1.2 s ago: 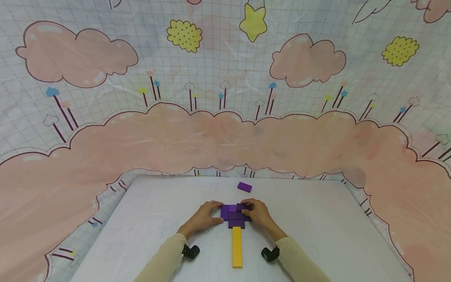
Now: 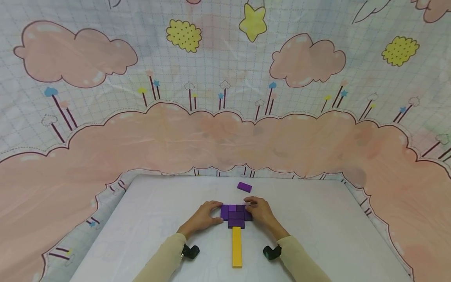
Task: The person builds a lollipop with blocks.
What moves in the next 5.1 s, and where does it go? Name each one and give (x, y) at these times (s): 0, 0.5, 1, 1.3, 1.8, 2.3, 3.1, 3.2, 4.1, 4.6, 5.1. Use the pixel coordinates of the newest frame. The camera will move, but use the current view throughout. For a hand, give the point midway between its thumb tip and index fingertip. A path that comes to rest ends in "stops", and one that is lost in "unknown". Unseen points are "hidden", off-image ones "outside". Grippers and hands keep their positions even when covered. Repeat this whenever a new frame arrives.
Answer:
purple rectangular block: (245, 187) (245, 187) (245, 187) (245, 187) (245, 187) (244, 186) (244, 187) (244, 188) (241, 189) (239, 193) (237, 197)
right hand: (241, 204) (244, 194) (247, 190) (247, 189) (246, 186) (245, 187) (244, 188) (244, 188) (241, 190) (239, 194) (238, 197)

